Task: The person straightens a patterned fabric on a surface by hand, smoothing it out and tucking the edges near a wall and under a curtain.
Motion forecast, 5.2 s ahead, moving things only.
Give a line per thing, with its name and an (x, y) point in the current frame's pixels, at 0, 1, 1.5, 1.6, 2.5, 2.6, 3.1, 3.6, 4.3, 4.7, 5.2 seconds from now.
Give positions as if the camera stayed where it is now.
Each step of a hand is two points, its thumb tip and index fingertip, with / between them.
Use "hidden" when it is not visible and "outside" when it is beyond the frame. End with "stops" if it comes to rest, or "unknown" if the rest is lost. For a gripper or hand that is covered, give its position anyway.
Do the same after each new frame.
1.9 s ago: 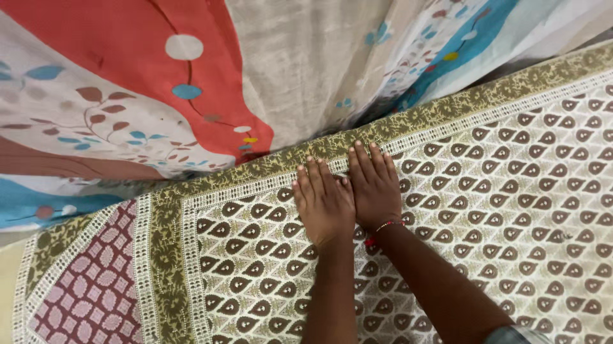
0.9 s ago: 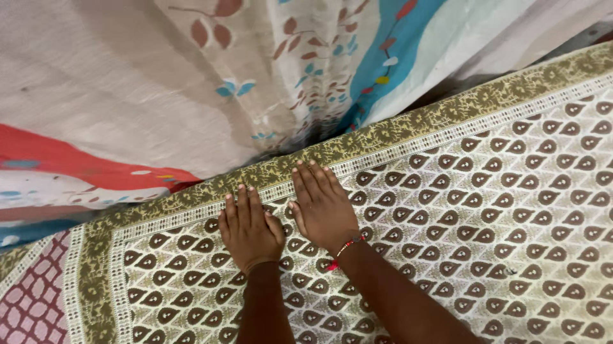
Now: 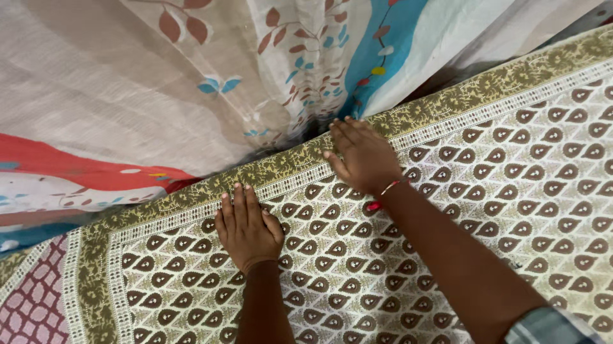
patterned bedsheet with olive border: (374, 239) (376, 236) (384, 234) (380, 235) (437, 204) (444, 204) (516, 187) (541, 182) (510, 184) (512, 186) (500, 188)
left hand: (261, 212)/(247, 187) (262, 213)/(247, 187) (261, 214)/(246, 186) (262, 212)/(246, 185) (415, 134)/(383, 124) (413, 140)/(384, 130) (409, 146)/(390, 126) (411, 144)/(393, 126) (410, 145)/(391, 127) (412, 146)/(392, 125) (416, 143)/(397, 123)
right hand: (327, 154)/(334, 126) (409, 134)/(409, 104) (413, 133)/(410, 105) (412, 132)/(408, 106) (416, 132)/(406, 106) (416, 133)/(408, 108) (416, 130)/(413, 104) (440, 122)/(442, 92) (485, 95)/(490, 69) (490, 93)/(497, 66) (493, 94)/(499, 66)

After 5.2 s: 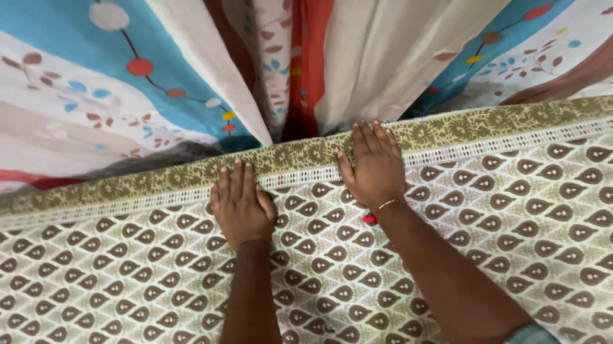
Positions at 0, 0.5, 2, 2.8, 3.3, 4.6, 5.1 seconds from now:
patterned bedsheet with olive border: (326, 248) (314, 227) (509, 204) (487, 225) (553, 221) outside (611, 187)
left hand: (256, 187)/(247, 163) (267, 179)/(256, 153) (347, 169)/(330, 145) (350, 168)/(329, 147) (464, 147)/(439, 128) (457, 150)/(445, 126) (455, 149)/(443, 128)
right hand: (342, 152)/(357, 125) (345, 153)/(357, 120) (373, 153)/(386, 122) (446, 139)/(460, 111) (477, 137)/(480, 114) (561, 112)/(561, 98) (581, 97)/(575, 100)

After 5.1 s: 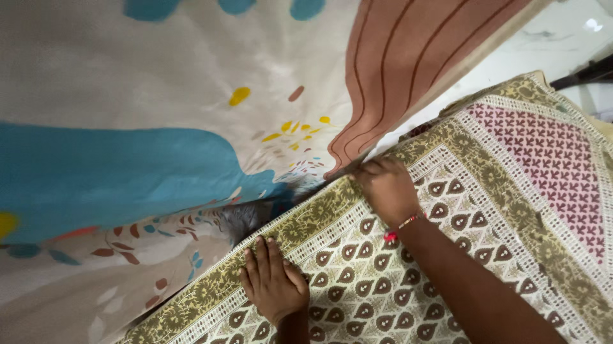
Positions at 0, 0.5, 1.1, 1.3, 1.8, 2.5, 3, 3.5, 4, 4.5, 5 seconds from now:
patterned bedsheet with olive border: (402, 253) (413, 249) (440, 244) (439, 241) (432, 236) (444, 229) (446, 228) (466, 230) (498, 224) (527, 205) (536, 198)
left hand: (282, 261)/(270, 239) (283, 263)/(270, 239) (285, 262)/(271, 241) (284, 261)/(270, 239) (284, 263)/(271, 240) (285, 258)/(271, 236) (284, 259)/(271, 237) (336, 230)/(317, 213) (428, 167)/(393, 152) (434, 167)/(407, 148) (430, 167)/(409, 151)
right hand: (356, 178)/(355, 178) (370, 170)/(375, 158) (426, 161)/(424, 144) (424, 160)/(424, 157) (429, 139)/(426, 128) (434, 148)/(429, 127) (438, 161)/(436, 133) (441, 158)/(437, 130) (441, 157)/(437, 132) (443, 157)/(440, 130) (453, 148)/(452, 122)

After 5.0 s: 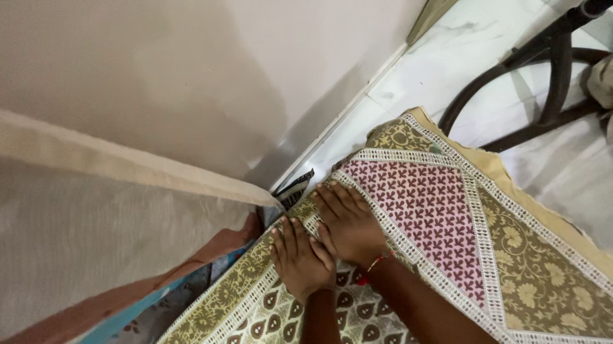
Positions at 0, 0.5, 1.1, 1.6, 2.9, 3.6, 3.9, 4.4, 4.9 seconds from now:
patterned bedsheet with olive border: (402, 258) (384, 254) (384, 243) (385, 235) (403, 242) (408, 248) (412, 256) (407, 270) (402, 273)
right hand: (319, 222)/(320, 191) (338, 184)/(350, 153) (392, 133)/(403, 122) (404, 123)/(409, 124) (422, 152)/(439, 137) (370, 214)/(383, 189) (365, 214)/(374, 181) (460, 191)/(480, 169) (386, 233)/(402, 199)

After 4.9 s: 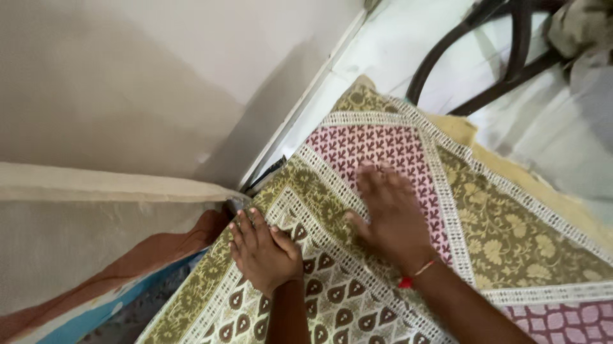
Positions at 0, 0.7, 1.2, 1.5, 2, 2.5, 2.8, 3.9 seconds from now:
patterned bedsheet with olive border: (369, 248) (375, 246) (373, 239) (376, 242) (400, 257) (408, 281) (398, 309) outside
left hand: (271, 229)/(252, 209) (271, 229)/(254, 210) (272, 227)/(254, 208) (273, 232)/(253, 209) (272, 227)/(253, 208) (273, 229)/(253, 208) (311, 237)/(286, 208) (501, 264)/(493, 225)
right hand: (348, 210)/(362, 170) (387, 211)/(402, 162) (371, 166)/(390, 130) (460, 184)/(481, 153) (478, 282)/(502, 250) (482, 282)/(502, 248) (482, 287)/(504, 251) (585, 302)/(610, 267)

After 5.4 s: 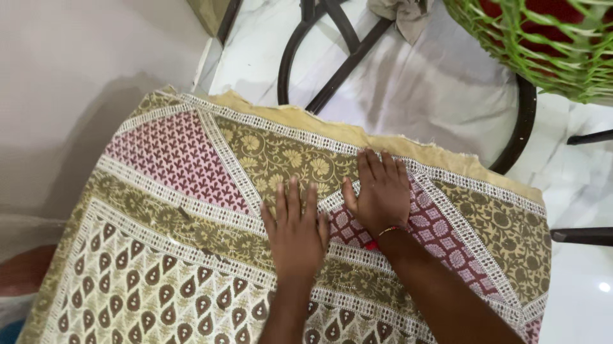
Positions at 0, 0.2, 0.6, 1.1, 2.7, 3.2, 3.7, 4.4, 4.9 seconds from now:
patterned bedsheet with olive border: (292, 244) (291, 242) (290, 230) (262, 224) (315, 244) (371, 227) (376, 209) (364, 281) outside
left hand: (323, 212)/(310, 182) (331, 238)/(314, 207) (322, 246)/(314, 213) (318, 251)/(308, 218) (322, 245)/(293, 227) (399, 249)/(365, 243) unknown
right hand: (349, 179)/(365, 151) (348, 178)/(364, 152) (350, 178)/(365, 151) (346, 193)/(361, 162) (412, 212)/(414, 175) (444, 231)/(435, 191) (474, 260)/(460, 232) (504, 273)/(489, 236) (508, 273)/(494, 241)

